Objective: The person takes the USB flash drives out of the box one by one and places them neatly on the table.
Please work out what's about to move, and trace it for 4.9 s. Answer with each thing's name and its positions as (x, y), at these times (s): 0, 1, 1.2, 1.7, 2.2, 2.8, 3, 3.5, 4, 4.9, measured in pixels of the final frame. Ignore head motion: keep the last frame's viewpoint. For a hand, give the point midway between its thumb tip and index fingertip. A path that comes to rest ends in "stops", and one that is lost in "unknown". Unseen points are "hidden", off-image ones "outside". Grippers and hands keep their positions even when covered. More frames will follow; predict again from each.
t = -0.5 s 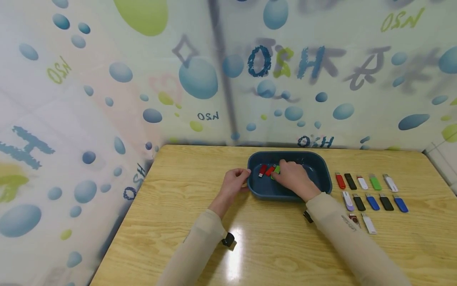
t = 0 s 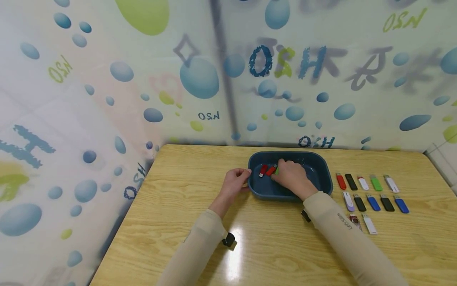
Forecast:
green USB flash drive: (276, 172) (284, 172) (287, 170) (300, 169) (323, 173) (349, 184) (360, 189) (378, 200) (380, 207) (382, 221)
right hand: (274, 173) (279, 173) (282, 171) (294, 170) (316, 174) (342, 186) (353, 190) (373, 200) (376, 206) (381, 223)

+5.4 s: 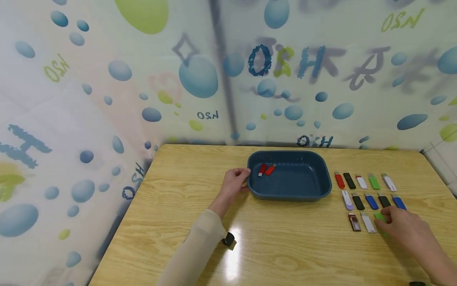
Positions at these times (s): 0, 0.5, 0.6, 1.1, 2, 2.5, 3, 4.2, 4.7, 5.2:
bright red USB flash drive: (270, 170) (270, 170) (270, 170) (270, 170) (270, 170) (270, 170) (268, 172) hidden hidden (279, 167)
right hand: (378, 221) (379, 221) (380, 217) (350, 193) (286, 173) (274, 172) (272, 173) (270, 173) (272, 173) (278, 173)

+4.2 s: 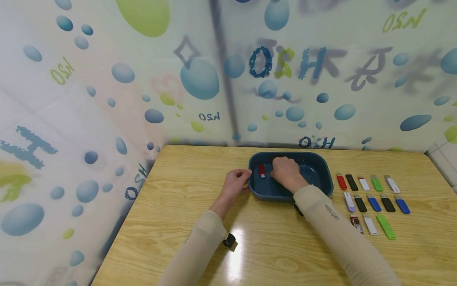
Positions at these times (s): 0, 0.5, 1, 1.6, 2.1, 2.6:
bright red USB flash drive: hidden hidden (280, 168) (293, 168) (308, 170) (332, 174)
right hand: (271, 175) (273, 174) (280, 174) (289, 171) (302, 173) (325, 177)

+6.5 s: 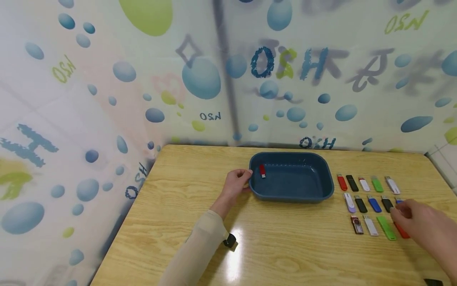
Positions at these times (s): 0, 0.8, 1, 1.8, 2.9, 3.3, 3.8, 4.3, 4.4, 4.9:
dark red USB flash drive: (262, 171) (262, 171) (262, 171) (262, 171) (260, 169) (263, 171) (267, 175) (271, 178) stops
right hand: (393, 211) (331, 186) (316, 183) (273, 179) (258, 176) (259, 176) (265, 176) (266, 178) (267, 179) (269, 181)

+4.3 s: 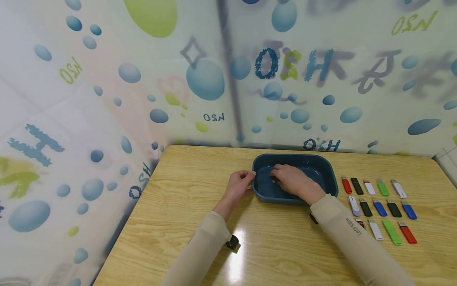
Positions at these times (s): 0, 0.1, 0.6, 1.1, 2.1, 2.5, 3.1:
dark red USB flash drive: (274, 180) (274, 180) (276, 179) (281, 176) (313, 175) (340, 175) (372, 183)
right hand: (270, 180) (270, 181) (273, 182) (277, 179) (308, 179) (334, 180) (365, 187)

